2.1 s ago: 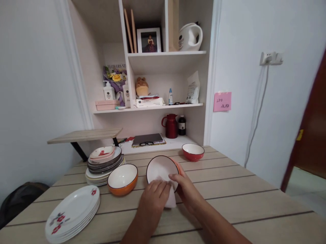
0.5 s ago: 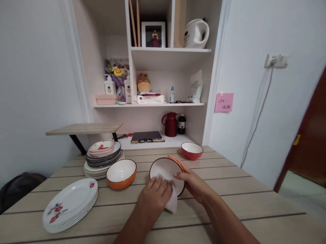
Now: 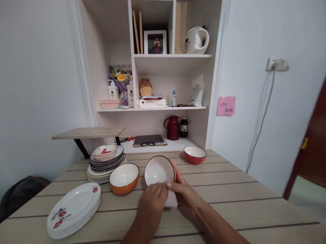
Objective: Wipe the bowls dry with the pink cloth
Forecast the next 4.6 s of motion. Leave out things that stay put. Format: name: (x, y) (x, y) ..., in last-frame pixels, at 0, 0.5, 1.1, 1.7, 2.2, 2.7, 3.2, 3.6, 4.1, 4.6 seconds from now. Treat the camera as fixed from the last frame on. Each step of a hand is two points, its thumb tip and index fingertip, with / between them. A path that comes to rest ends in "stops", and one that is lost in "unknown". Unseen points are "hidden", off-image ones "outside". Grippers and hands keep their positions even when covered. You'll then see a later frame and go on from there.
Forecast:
orange bowl with white inside: (160, 174) (173, 179) (162, 172) (174, 178) (171, 179) (166, 182) (171, 183) (158, 176) (172, 182) (165, 178)
pink cloth: (170, 197) (177, 199) (171, 195) (172, 190) (175, 199) (172, 190) (173, 198) (169, 193) (174, 196) (170, 195)
left hand: (164, 193)/(169, 186) (171, 195)/(178, 189) (160, 192)/(169, 184) (167, 190)/(173, 183) (174, 216)/(179, 188) (177, 206)/(178, 190) (172, 201)/(176, 197) (164, 192)/(170, 188) (172, 198)/(177, 196) (168, 196)/(172, 189)
right hand: (168, 184)/(168, 161) (181, 175)/(174, 158) (171, 182)/(169, 159) (181, 178)/(175, 158) (177, 177)/(173, 161) (171, 179)/(169, 165) (177, 177)/(173, 164) (166, 182)/(166, 165) (179, 177)/(173, 165) (173, 179)/(175, 160)

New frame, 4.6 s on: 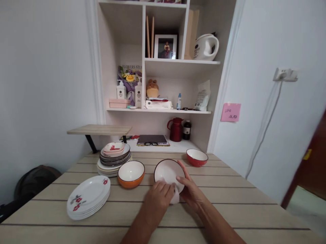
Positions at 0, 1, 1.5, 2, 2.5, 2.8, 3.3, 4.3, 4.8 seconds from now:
orange bowl with white inside: (170, 176) (175, 181) (173, 182) (173, 181) (177, 185) (176, 184) (170, 179) (176, 181) (177, 182)
pink cloth: (173, 192) (180, 195) (172, 192) (171, 186) (172, 189) (169, 188) (170, 188) (174, 188) (176, 192)
left hand: (171, 193)/(175, 187) (173, 201)/(186, 197) (161, 193)/(168, 182) (176, 201)/(182, 192) (179, 202)/(182, 199) (174, 198)/(177, 197) (177, 200)/(183, 192) (179, 201)/(184, 197) (174, 198)/(179, 193)
right hand: (178, 177)/(179, 161) (182, 177)/(179, 167) (179, 179)/(178, 168) (180, 180)/(179, 168) (185, 182)/(177, 168) (184, 182)/(179, 167) (176, 178)/(174, 168) (184, 178)/(180, 164) (184, 180)/(182, 163)

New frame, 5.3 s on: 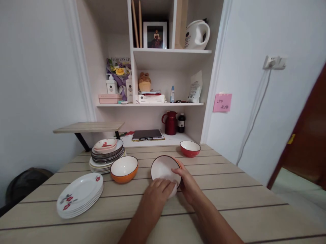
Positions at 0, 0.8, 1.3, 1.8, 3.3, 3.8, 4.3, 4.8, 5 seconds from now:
orange bowl with white inside: (166, 173) (171, 170) (171, 171) (171, 172) (164, 176) (166, 180) (156, 171) (169, 179) (164, 173)
pink cloth: (172, 184) (164, 177) (165, 179) (161, 177) (160, 172) (165, 182) (159, 174) (166, 178) (162, 175)
left hand: (168, 189)/(176, 183) (148, 181)/(154, 165) (152, 181)/(163, 173) (155, 180)/(156, 179) (156, 188)/(170, 178) (165, 192)/(173, 188) (168, 187)/(170, 181) (171, 192)/(173, 190) (168, 188)/(171, 185)
right hand: (173, 170)/(171, 157) (178, 168)/(178, 161) (177, 169)/(178, 161) (177, 170)/(177, 161) (171, 175)/(168, 162) (172, 174)/(167, 164) (164, 176)/(165, 159) (176, 174)/(171, 158) (169, 177)/(169, 156)

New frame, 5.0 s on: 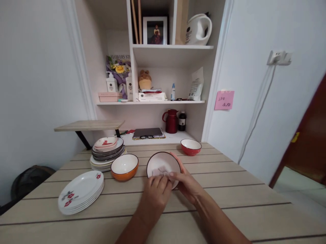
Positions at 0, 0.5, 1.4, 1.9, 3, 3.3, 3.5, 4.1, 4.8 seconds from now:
pink cloth: (161, 173) (168, 173) (161, 171) (166, 172) (166, 175) (163, 172) stops
left hand: (167, 186)/(171, 182) (171, 187)/(175, 182) (167, 185)/(171, 178) (168, 186)/(172, 184) (169, 189)/(173, 185) (168, 188)/(172, 184) (167, 187)/(171, 182) (168, 185)/(172, 183) (157, 185)/(167, 175)

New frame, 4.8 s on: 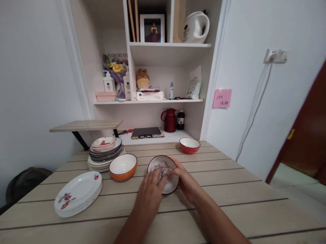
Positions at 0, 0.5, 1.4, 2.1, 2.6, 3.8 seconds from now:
orange bowl with white inside: (164, 174) (160, 178) (163, 176) (165, 166) (164, 171) (164, 167)
pink cloth: (162, 170) (161, 176) (161, 180) (166, 170) (159, 168) (162, 170)
left hand: (156, 185)/(166, 175) (155, 195)/(165, 180) (165, 190)/(172, 185) (171, 181)/(179, 173) (158, 183)/(164, 180) (169, 180)/(172, 177)
right hand: (169, 171)/(166, 160) (166, 174)/(163, 159) (169, 172)/(165, 159) (173, 166)/(171, 153) (170, 171)/(168, 154) (168, 166)/(167, 153)

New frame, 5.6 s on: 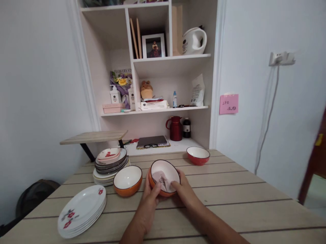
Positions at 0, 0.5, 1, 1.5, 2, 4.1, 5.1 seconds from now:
orange bowl with white inside: (165, 179) (170, 189) (172, 188) (171, 187) (167, 181) (161, 187) (161, 186)
pink cloth: (164, 182) (169, 188) (175, 182) hidden hidden (159, 198) (161, 197)
left hand: (160, 181)/(152, 169) (161, 182)/(157, 172) (178, 201)/(165, 173) (174, 196)/(164, 173) (163, 183)/(158, 172) (155, 189)/(153, 170) (154, 187)/(152, 170)
right hand: (172, 184)/(173, 169) (173, 183)/(167, 172) (172, 185)/(171, 185) (171, 185)/(168, 195) (166, 198)/(160, 179) (167, 209)/(158, 207) (167, 203)/(162, 206)

